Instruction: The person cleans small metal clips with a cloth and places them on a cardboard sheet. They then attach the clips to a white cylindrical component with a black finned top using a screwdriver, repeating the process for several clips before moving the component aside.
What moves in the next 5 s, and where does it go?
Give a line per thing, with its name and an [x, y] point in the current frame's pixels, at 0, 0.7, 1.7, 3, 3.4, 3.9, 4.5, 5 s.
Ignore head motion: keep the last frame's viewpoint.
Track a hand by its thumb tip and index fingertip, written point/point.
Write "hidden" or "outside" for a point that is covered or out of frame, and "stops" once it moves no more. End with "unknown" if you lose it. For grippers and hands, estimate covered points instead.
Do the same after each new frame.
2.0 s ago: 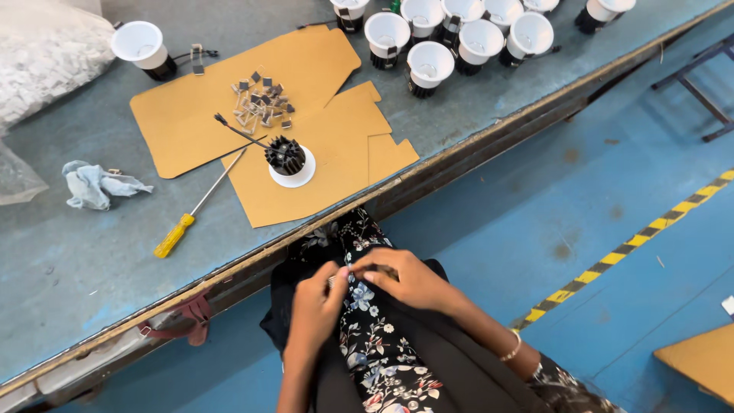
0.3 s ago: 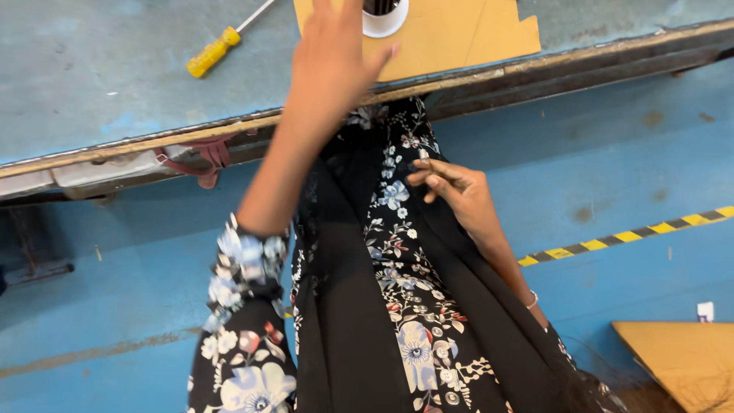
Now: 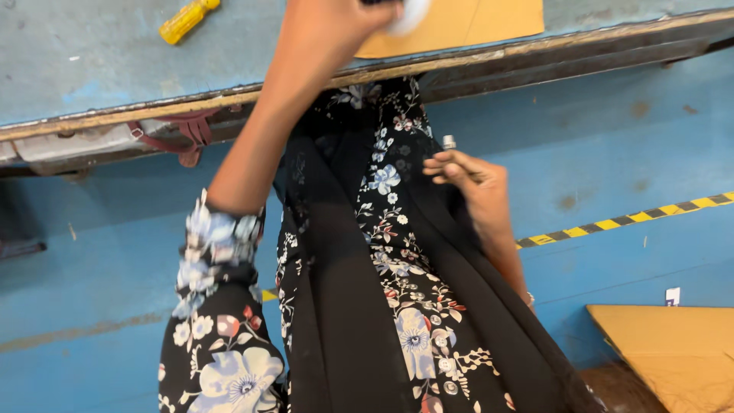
white cylindrical component with black finned top: [399, 11] [399, 165] [402, 166] [373, 183] [373, 181] [370, 184] [368, 180] [383, 180]
small metal spring clip: [448, 149] [407, 180] [400, 186] [368, 176] [366, 175] [366, 177] [358, 171] [386, 157]
left hand: [388, 15]/[372, 5] [394, 187]/[400, 159] [393, 176]/[395, 171] [364, 181]/[364, 171] [363, 183]/[359, 171] [359, 186]/[357, 174] [354, 176]/[356, 171] [380, 184]/[374, 157]
right hand: [448, 165]/[439, 156] [417, 187]/[403, 190] [405, 193]/[398, 197] [372, 183]/[371, 170] [370, 183]/[369, 170] [366, 186]/[366, 174] [367, 181]/[367, 170] [402, 169]/[388, 152]

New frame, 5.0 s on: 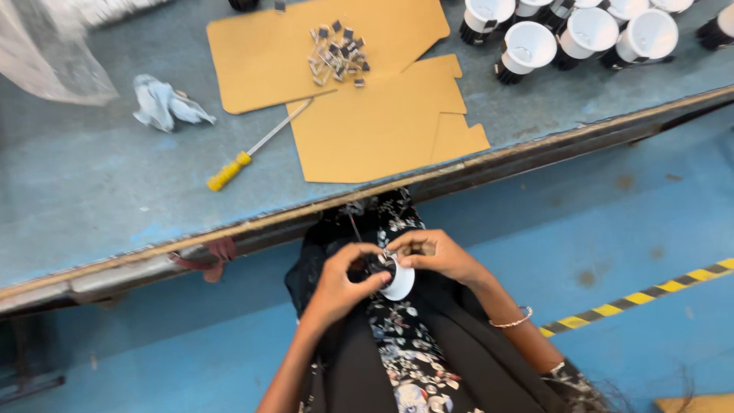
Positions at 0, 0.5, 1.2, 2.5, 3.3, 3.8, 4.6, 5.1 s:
white cylindrical component with black finned top: [387, 275] [412, 251] [350, 135] [347, 132] [347, 132] [347, 132] [389, 201] [411, 236]
small metal spring clip: [388, 255] [395, 226] hidden hidden hidden hidden hidden hidden
small metal spring clip: hidden hidden [357, 34] [414, 255] [416, 242] [419, 228] [442, 223] [458, 249]
left hand: [384, 279]/[377, 256] [403, 246]/[392, 223] [363, 150]/[343, 99] [415, 258]/[417, 247] [419, 246]/[414, 234] [418, 234]/[409, 212] unknown
right hand: [403, 263]/[389, 250] [455, 291]/[430, 209] [358, 24]/[354, 22] [419, 268]/[412, 278] [424, 248]/[416, 248] [427, 242]/[418, 233] [450, 236]/[429, 224] [467, 261]/[450, 260]

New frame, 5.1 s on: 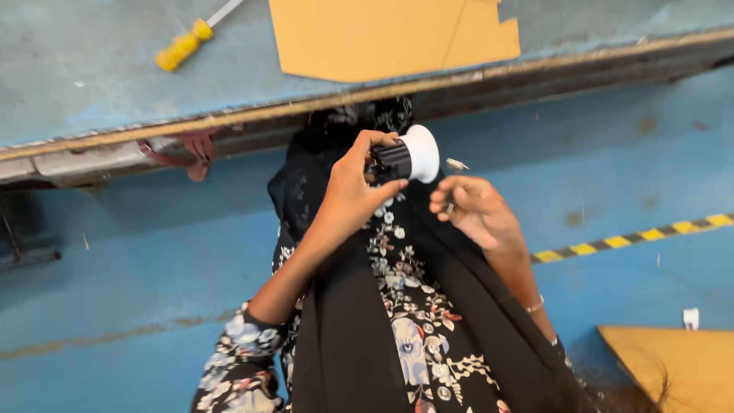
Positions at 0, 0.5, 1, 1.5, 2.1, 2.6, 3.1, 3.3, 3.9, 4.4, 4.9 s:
white cylindrical component with black finned top: [405, 157] [389, 170] [392, 170] [394, 170] [393, 169] [369, 188] [366, 195] [364, 197] stops
small metal spring clip: [454, 177] [394, 192] [394, 186] [395, 182] [397, 175] [369, 183] [363, 186] [360, 187] stops
left hand: [405, 182]/[392, 139] [379, 187]/[389, 160] [379, 167]/[391, 159] [388, 170]/[391, 167] [388, 178]/[390, 171] [365, 185]/[367, 175] [357, 186]/[360, 177] [352, 190]/[358, 183] [345, 190]/[349, 179] [349, 185]/[353, 178] [363, 202]/[349, 179]
right hand: [462, 191]/[444, 187] [400, 191]/[387, 191] [398, 190]/[388, 192] [398, 191]/[390, 196] [400, 185]/[393, 162] [370, 192]/[363, 175] [369, 192]/[360, 178] [364, 193]/[361, 181] [355, 192]/[350, 181] [364, 190]/[362, 182] [363, 188]/[360, 179]

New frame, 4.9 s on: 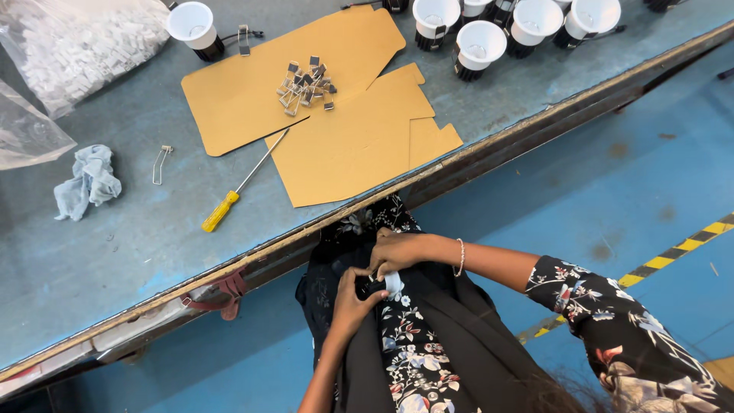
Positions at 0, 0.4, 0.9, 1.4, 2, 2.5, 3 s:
white cylindrical component with black finned top: [380, 286] [378, 278] [387, 281] [371, 149] [365, 176] [357, 183] [352, 184]
yellow-handled screwdriver: [235, 194] [235, 194] [235, 194] [242, 189] [152, 230] [311, 158] [302, 155]
left hand: [385, 294]/[367, 276] [383, 290]/[355, 248] [384, 310]/[383, 249] [236, 211]/[217, 208] [43, 263]/[106, 248] [248, 136]/[290, 167] [240, 130]/[268, 159]
right hand: [382, 281]/[377, 273] [383, 278]/[386, 262] [402, 297]/[400, 285] [386, 163]/[391, 165] [383, 188]/[390, 186] [373, 194]/[380, 192] [365, 195]/[373, 193]

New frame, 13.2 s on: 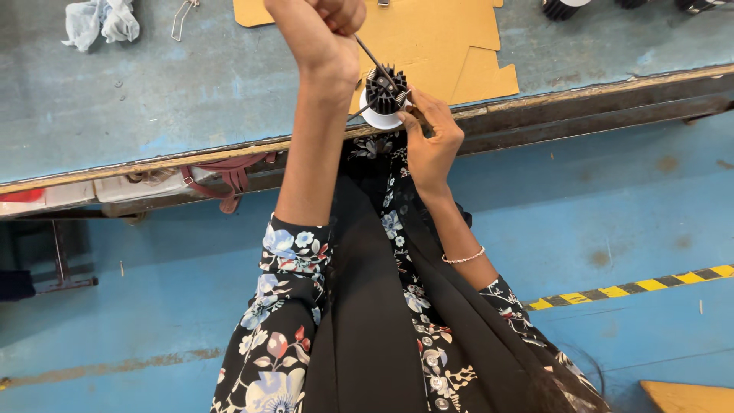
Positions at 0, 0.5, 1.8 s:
yellow-handled screwdriver: [346, 28] [333, 15] hidden
left hand: outside/[306, 12] outside/[311, 3] outside/[48, 178]
right hand: [400, 111]/[411, 86] [387, 117]/[408, 80] [376, 107]/[400, 70]

